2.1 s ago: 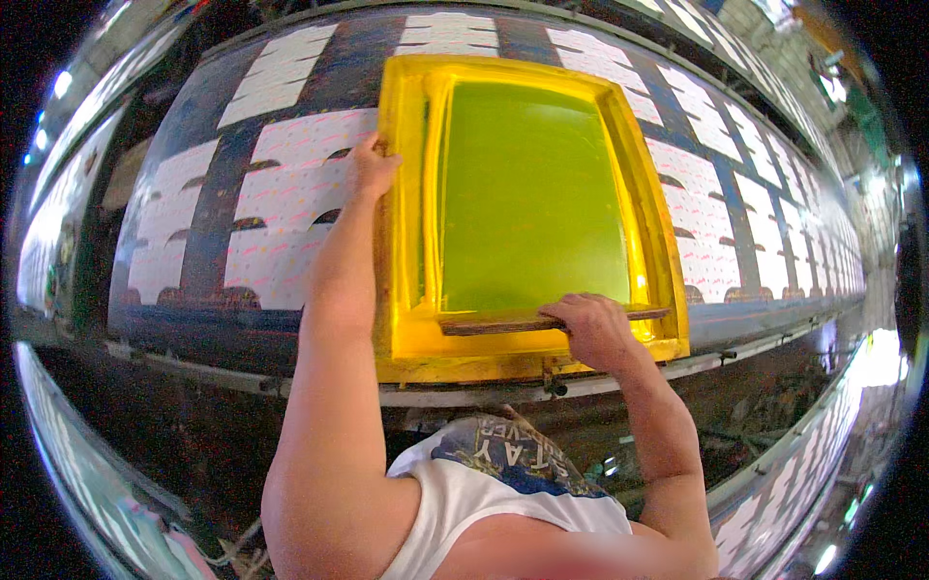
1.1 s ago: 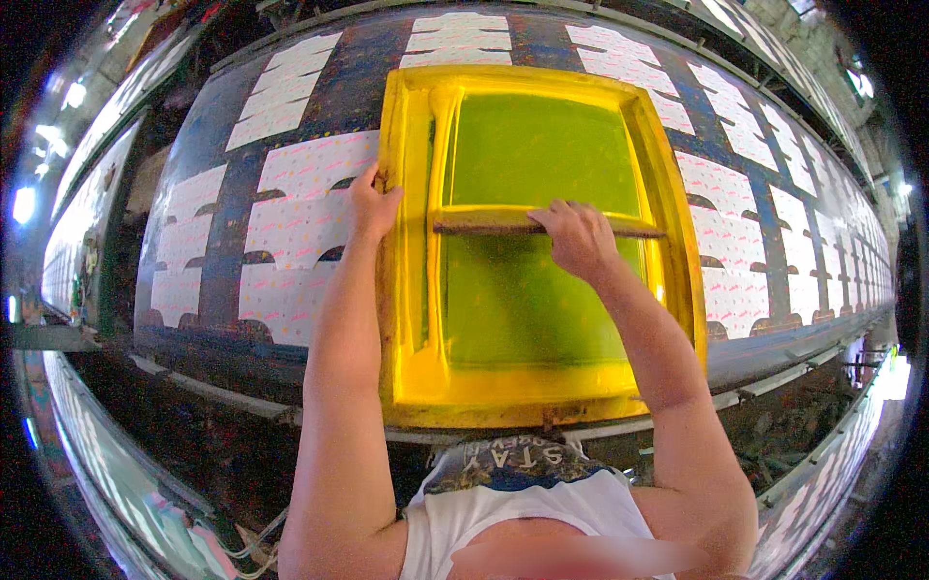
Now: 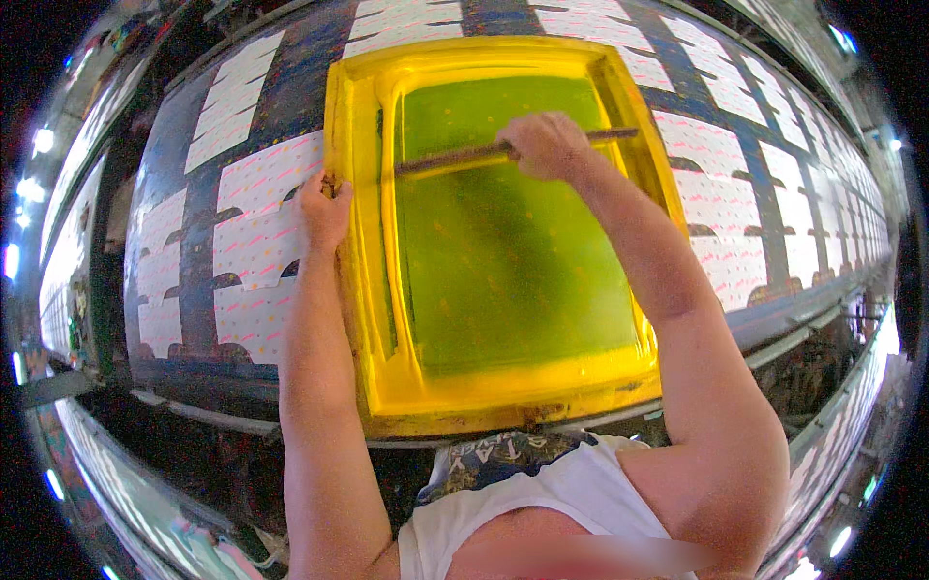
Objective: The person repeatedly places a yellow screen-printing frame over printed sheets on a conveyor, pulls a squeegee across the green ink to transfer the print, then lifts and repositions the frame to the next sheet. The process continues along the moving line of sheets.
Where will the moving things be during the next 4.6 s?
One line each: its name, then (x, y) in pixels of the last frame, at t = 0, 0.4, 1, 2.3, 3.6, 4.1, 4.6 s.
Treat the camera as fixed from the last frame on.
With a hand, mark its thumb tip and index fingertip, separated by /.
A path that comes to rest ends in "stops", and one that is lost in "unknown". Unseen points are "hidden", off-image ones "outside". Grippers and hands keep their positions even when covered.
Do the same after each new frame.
yellow screen-printing frame with green mesh: (508, 220) (514, 216) (503, 199) (515, 221) (700, 206) (707, 215) (704, 220)
wooden squeegee: (520, 149) (547, 307) (522, 350) (508, 371) (676, 345) (681, 348) (684, 352)
left hand: (345, 184)/(329, 172) (350, 163)/(332, 158) (339, 215)/(318, 217) (328, 263)/(313, 259) (558, 245)/(537, 237) (579, 244)/(561, 239) (577, 193)/(554, 163)
right hand: (519, 155)/(512, 147) (543, 327)/(533, 318) (509, 424)/(512, 378) (663, 270)/(676, 233) (772, 262)/(779, 237) (776, 276)/(786, 256) (788, 301)/(791, 291)

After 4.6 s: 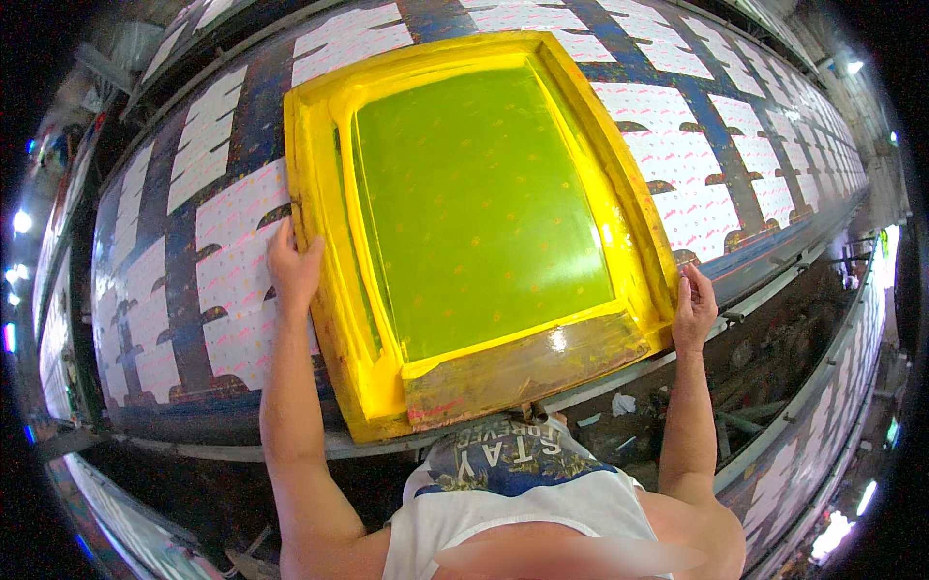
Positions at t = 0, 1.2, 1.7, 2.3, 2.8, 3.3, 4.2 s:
yellow screen-printing frame with green mesh: (472, 215) (463, 227) (476, 218) (472, 215) (469, 206) (455, 204) (469, 218)
wooden squeegee: (525, 371) (516, 370) (531, 338) (549, 340) (479, 178) (444, 70) (492, 231)
left hand: (316, 236)/(292, 216) (313, 274)/(283, 248) (334, 265)/(304, 237) (344, 259)/(316, 231) (329, 268)/(309, 248) (323, 285)/(305, 260) (325, 257)/(306, 240)
right hand: (686, 279)/(690, 264) (560, 399)/(551, 379) (532, 363)/(508, 344) (552, 360)/(520, 346) (473, 185)/(453, 179) (436, 73)/(421, 68) (481, 237)/(468, 233)

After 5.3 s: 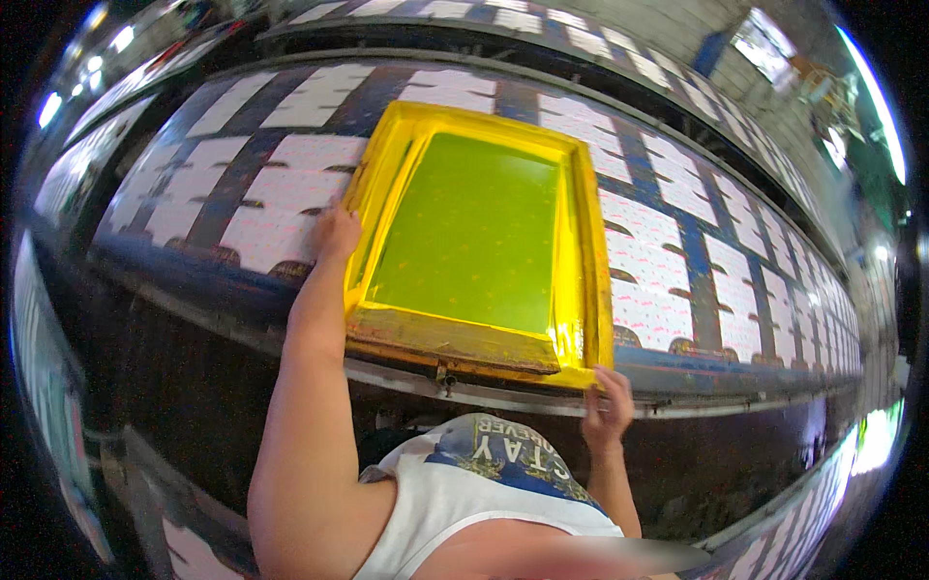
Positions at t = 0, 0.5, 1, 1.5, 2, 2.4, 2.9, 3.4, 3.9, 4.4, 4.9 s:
yellow screen-printing frame with green mesh: (476, 235) (470, 247) (473, 256) (486, 241) (568, 265) (600, 277) (598, 280) (598, 287) (602, 285) (608, 282) (612, 281)
wooden squeegee: (454, 342) (454, 342) (444, 348) (484, 341) (592, 369) (627, 384) (621, 388) (619, 388) (619, 388) (619, 388) (626, 376)
left hand: (355, 211)/(338, 207) (353, 214)/(332, 224) (356, 229)/(336, 231) (354, 227)/(346, 221) (452, 249)/(439, 241) (502, 268)/(487, 259) (503, 272)/(490, 265) (518, 245)/(503, 217) (519, 239)/(506, 213) (518, 236)/(506, 209) (527, 235)/(509, 210)
right hand: (591, 388)/(592, 371) (619, 340)/(628, 317) (603, 313)/(613, 286) (618, 297)/(625, 267) (681, 323)/(689, 296) (702, 335)/(711, 310) (699, 337)/(709, 315) (708, 373)/(713, 359) (720, 375)/(721, 367) (682, 388)/(684, 378) (645, 382)/(637, 362)

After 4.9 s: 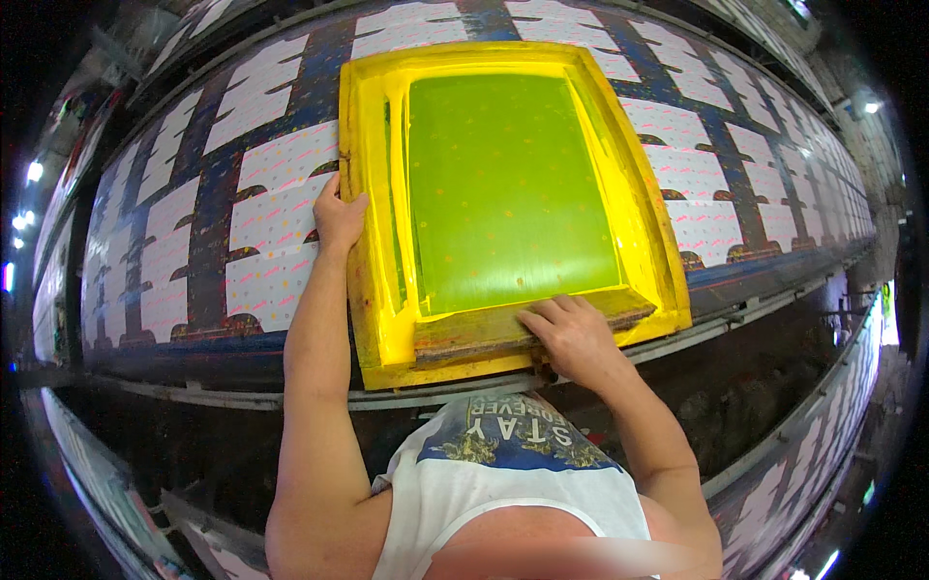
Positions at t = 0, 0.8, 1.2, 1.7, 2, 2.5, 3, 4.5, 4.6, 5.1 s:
yellow screen-printing frame with green mesh: (505, 199) (507, 201) (500, 198) (491, 189) (489, 188) (497, 192) stops
wooden squeegee: (534, 328) (540, 318) (513, 185) (488, 69) (489, 69) (512, 163) (530, 312) (565, 356) stops
left hand: (362, 193)/(338, 173) (368, 190)/(343, 170) (361, 193)/(333, 178) (351, 205)/(324, 188) (349, 206)/(320, 186) (335, 185)/(318, 176) unknown
right hand: (550, 340)/(531, 316) (552, 325)/(528, 303) (520, 192)/(500, 178) (488, 76)/(476, 69) (487, 76)/(479, 70) (513, 168)/(503, 163) (540, 306)/(523, 291) (844, 297)/(841, 274) (837, 285)/(833, 265) (806, 260)/(807, 241)

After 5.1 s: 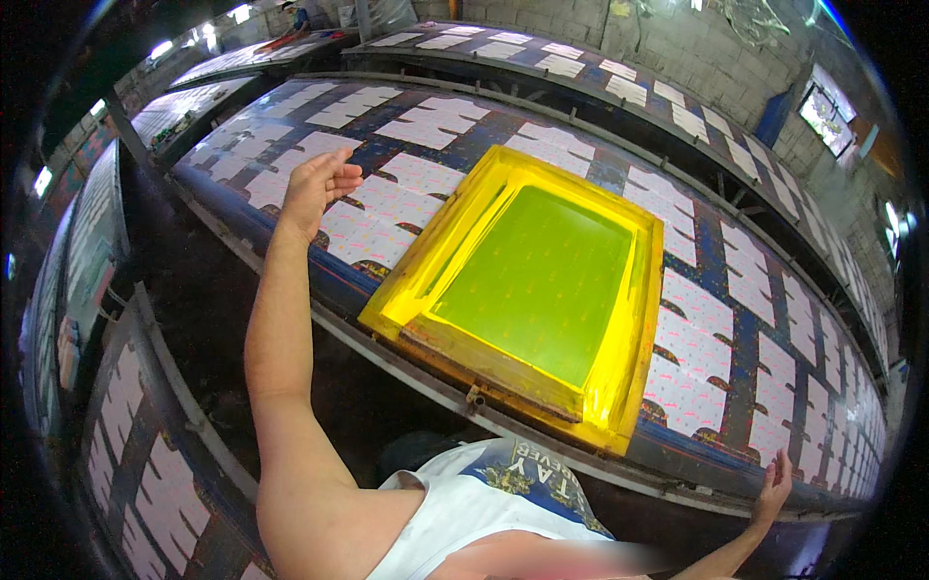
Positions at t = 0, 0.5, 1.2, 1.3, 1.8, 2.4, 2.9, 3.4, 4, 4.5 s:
left hand: (332, 150)/(350, 153) (419, 202)/(421, 200) (627, 406)/(633, 402) (637, 430)/(644, 427) (641, 535)/(649, 534) (535, 364)/(531, 355) (584, 411)/(580, 400) (615, 445)/(618, 436) (540, 310)/(537, 306) (430, 220)/(419, 204)
right hand: (774, 464)/(784, 449) (728, 447)/(737, 430) (696, 462)/(704, 446) (710, 471)/(714, 458) (720, 533)/(716, 542) (731, 415)/(731, 427) (738, 460)/(736, 469) (727, 499)/(724, 503) (694, 454)/(690, 443) (684, 422)/(687, 402)

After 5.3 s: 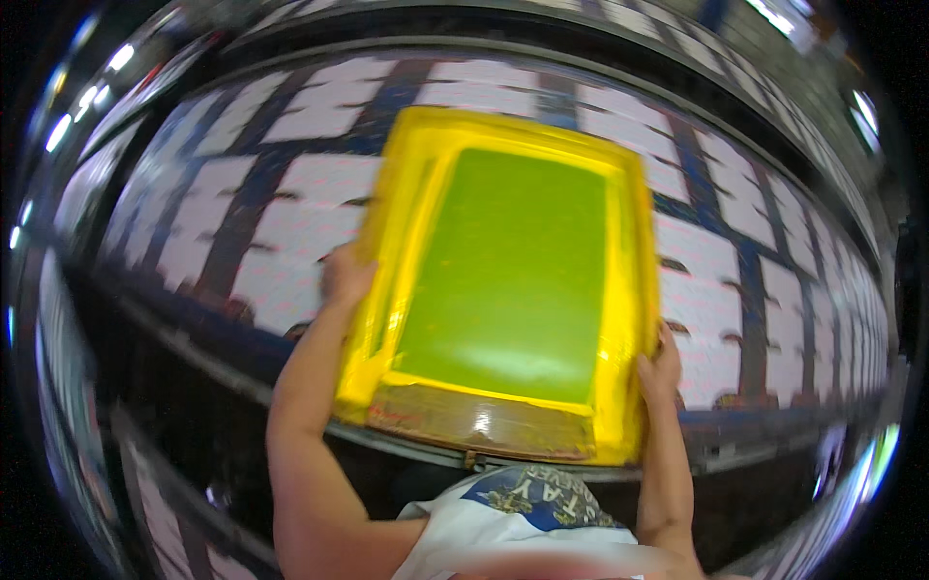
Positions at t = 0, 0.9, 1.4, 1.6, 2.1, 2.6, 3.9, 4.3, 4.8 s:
yellow screen-printing frame with green mesh: (505, 283) (594, 288) (616, 291) (615, 286) (620, 296) (638, 310) (639, 294) (631, 298) (629, 297)
wooden squeegee: (482, 423) (730, 421) (754, 416) (750, 416) (750, 418) (668, 437) (694, 396) (745, 247) (727, 177)
left hand: (375, 264)/(364, 249) (453, 236)/(440, 227) (491, 262)/(482, 253) (493, 268)/(481, 260) (501, 275)/(487, 266) (536, 272)/(524, 238) (526, 277)/(513, 240) (523, 285)/(505, 245) (520, 282)/(503, 249)
right hand: (646, 354)/(662, 321) (719, 340)/(733, 312) (733, 356)/(749, 326) (732, 357)/(750, 326) (735, 358)/(753, 328) (686, 463)/(682, 443) (667, 411)/(657, 391) (667, 269)/(651, 251) (658, 181)/(648, 170)

